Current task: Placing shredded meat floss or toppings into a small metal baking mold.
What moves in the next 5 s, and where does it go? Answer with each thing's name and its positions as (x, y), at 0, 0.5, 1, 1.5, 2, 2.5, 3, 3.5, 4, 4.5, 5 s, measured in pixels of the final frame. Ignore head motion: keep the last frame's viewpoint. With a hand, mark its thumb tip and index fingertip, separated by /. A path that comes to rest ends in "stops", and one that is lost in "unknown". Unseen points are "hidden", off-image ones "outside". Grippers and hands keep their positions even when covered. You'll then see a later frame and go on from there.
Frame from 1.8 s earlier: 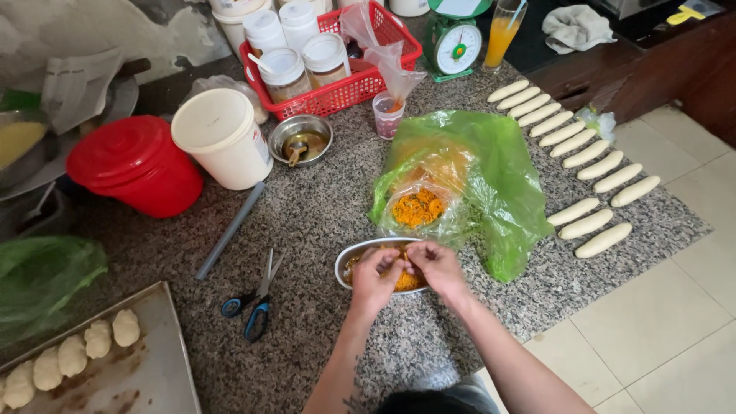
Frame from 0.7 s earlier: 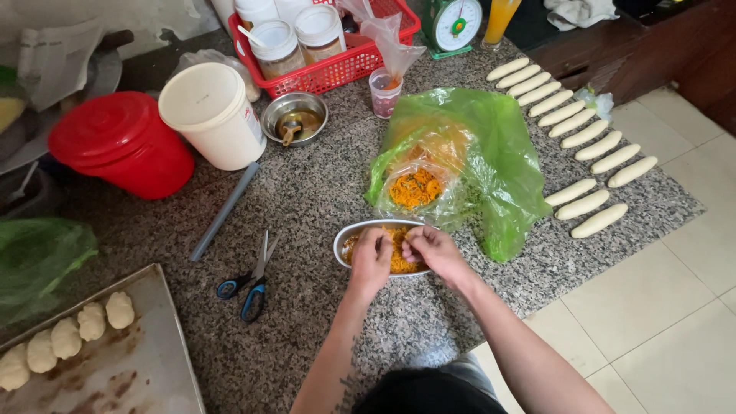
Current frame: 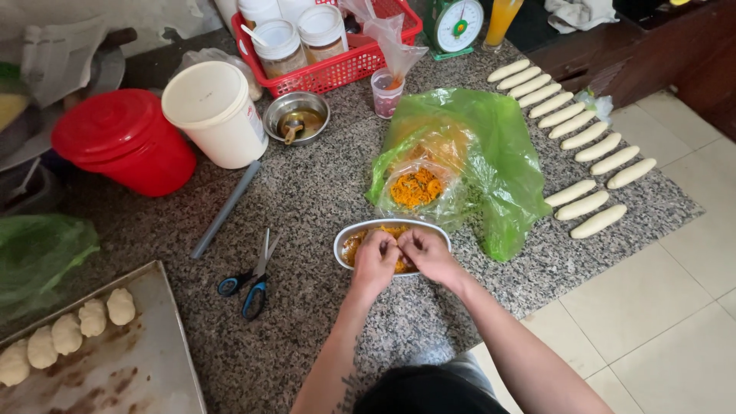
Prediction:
right hand: (406, 243)/(399, 245) (400, 245)/(398, 247) (403, 241)/(402, 245) (408, 233)/(404, 239) (407, 242)/(398, 234) (406, 242)/(401, 232) (407, 245)/(402, 240) (407, 235)/(405, 221) (407, 242)/(402, 232) (405, 243)/(404, 225) (410, 241)/(408, 228)

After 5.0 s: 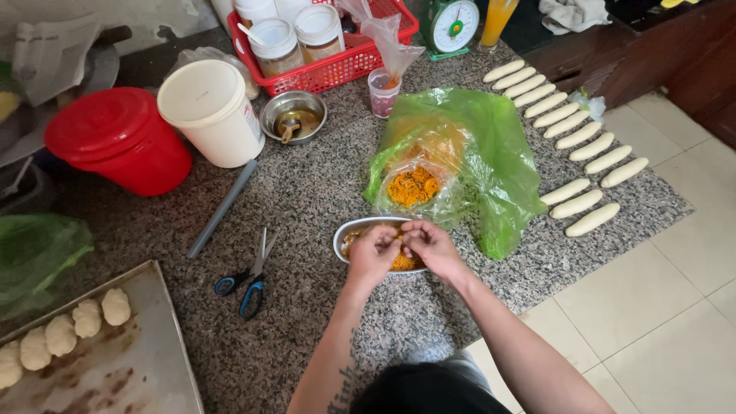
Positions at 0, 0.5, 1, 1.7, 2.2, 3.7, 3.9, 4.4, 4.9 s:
left hand: (399, 245)/(395, 241) (392, 239)/(391, 240) (399, 242)/(397, 239) (392, 234)/(394, 232) (397, 240)/(398, 236) (397, 251)/(394, 248) (396, 248)/(395, 246) (391, 237)/(393, 242) (376, 229)/(380, 228)
right hand: (407, 238)/(404, 226) (403, 242)/(400, 230) (405, 238)/(402, 227) (404, 243)/(399, 235) (405, 240)/(399, 243) (402, 248)/(400, 248) (405, 244)/(401, 245) (409, 235)/(405, 240) (410, 221)/(400, 225)

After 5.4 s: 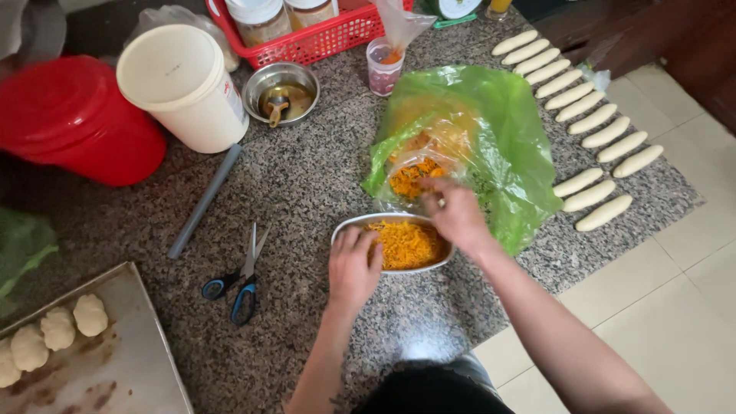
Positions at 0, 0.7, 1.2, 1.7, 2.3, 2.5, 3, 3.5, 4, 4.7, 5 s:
clump of orange meat floss: hidden (442, 181) (429, 206) (424, 221) (413, 228) (411, 230) (413, 230) (408, 230) stops
left hand: (377, 244)/(376, 238) (384, 246)/(384, 242) (396, 237)/(394, 228) (398, 237)/(400, 237) (405, 240)/(401, 237) (402, 239)/(400, 239) (397, 242)/(397, 241) (400, 241)/(398, 239) (400, 239)/(400, 237) (402, 250)/(395, 243) (402, 243)/(401, 242)
right hand: (421, 202)/(412, 193) (436, 188)/(444, 179) (431, 206)/(426, 195) (422, 220)/(420, 217) (412, 226)/(410, 221) (421, 224)/(417, 216) (419, 226)/(414, 223) (408, 235)/(406, 231) (409, 235)/(404, 233) (416, 226)/(413, 225) (410, 230)/(408, 231)

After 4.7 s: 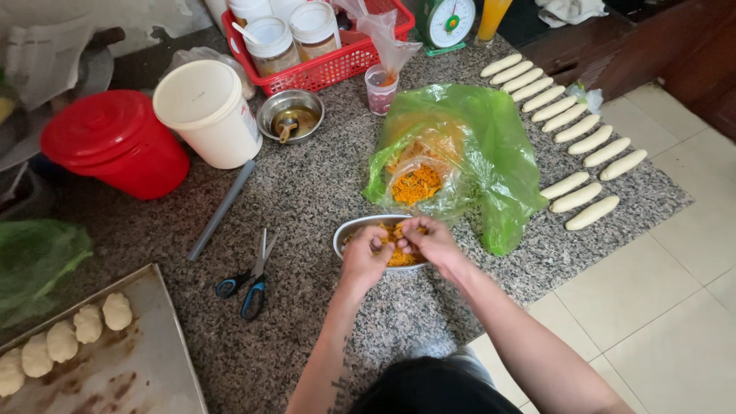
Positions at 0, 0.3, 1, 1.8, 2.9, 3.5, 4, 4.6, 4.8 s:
clump of orange meat floss: (397, 232) (397, 234) (399, 236) (396, 235) (394, 234) (397, 234) (394, 235) (418, 226) (413, 228)
left hand: (394, 248)/(387, 243) (393, 241)/(392, 241) (384, 239)/(384, 239) (392, 238)/(391, 236) (392, 246)/(387, 245) (393, 241)/(390, 236) (393, 246)/(389, 246) (378, 237)/(380, 234) (377, 237)/(381, 236)
right hand: (406, 225)/(403, 225) (400, 229)/(398, 230) (408, 226)/(399, 225) (398, 235)/(396, 242) (397, 248)/(392, 243) (404, 234)/(398, 234) (401, 245)/(396, 244) (413, 235)/(408, 231) (413, 234)/(407, 233)

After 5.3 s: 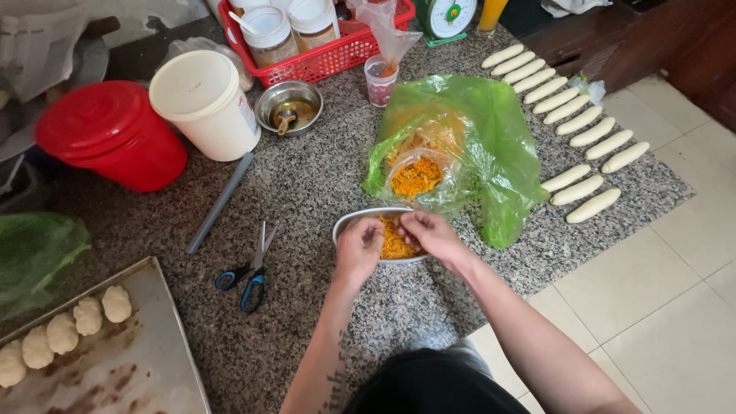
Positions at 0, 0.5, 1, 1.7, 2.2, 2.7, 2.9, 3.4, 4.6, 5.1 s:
right hand: (401, 222)/(397, 224) (401, 226)/(394, 222) (399, 228)/(397, 233) (403, 225)/(400, 229) (393, 239)/(397, 241) (398, 234)/(395, 235) (395, 237)/(396, 238) (395, 238)/(399, 240) (399, 241)/(395, 237) (396, 237)/(397, 238)

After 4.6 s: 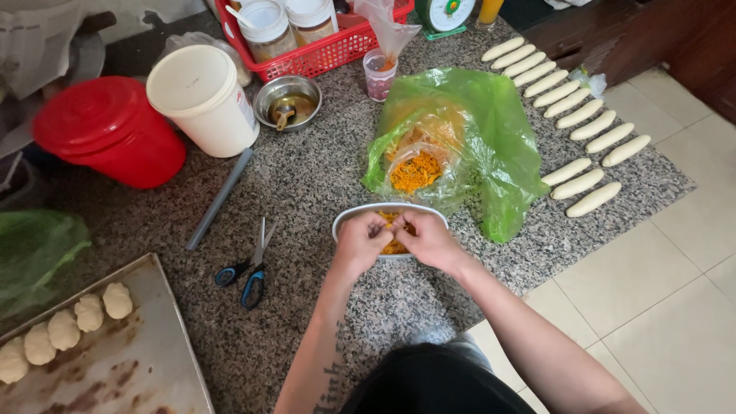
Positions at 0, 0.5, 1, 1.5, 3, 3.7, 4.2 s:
left hand: (387, 235)/(387, 228) (387, 234)/(387, 226) (388, 235)/(385, 227) (375, 224)/(380, 220) (386, 231)/(386, 229) stops
right hand: (399, 237)/(395, 232) (396, 232)/(397, 234) (393, 232)/(396, 232) (410, 217)/(403, 222) (403, 220)/(400, 228) (399, 230)/(398, 234) (399, 226)/(394, 227)

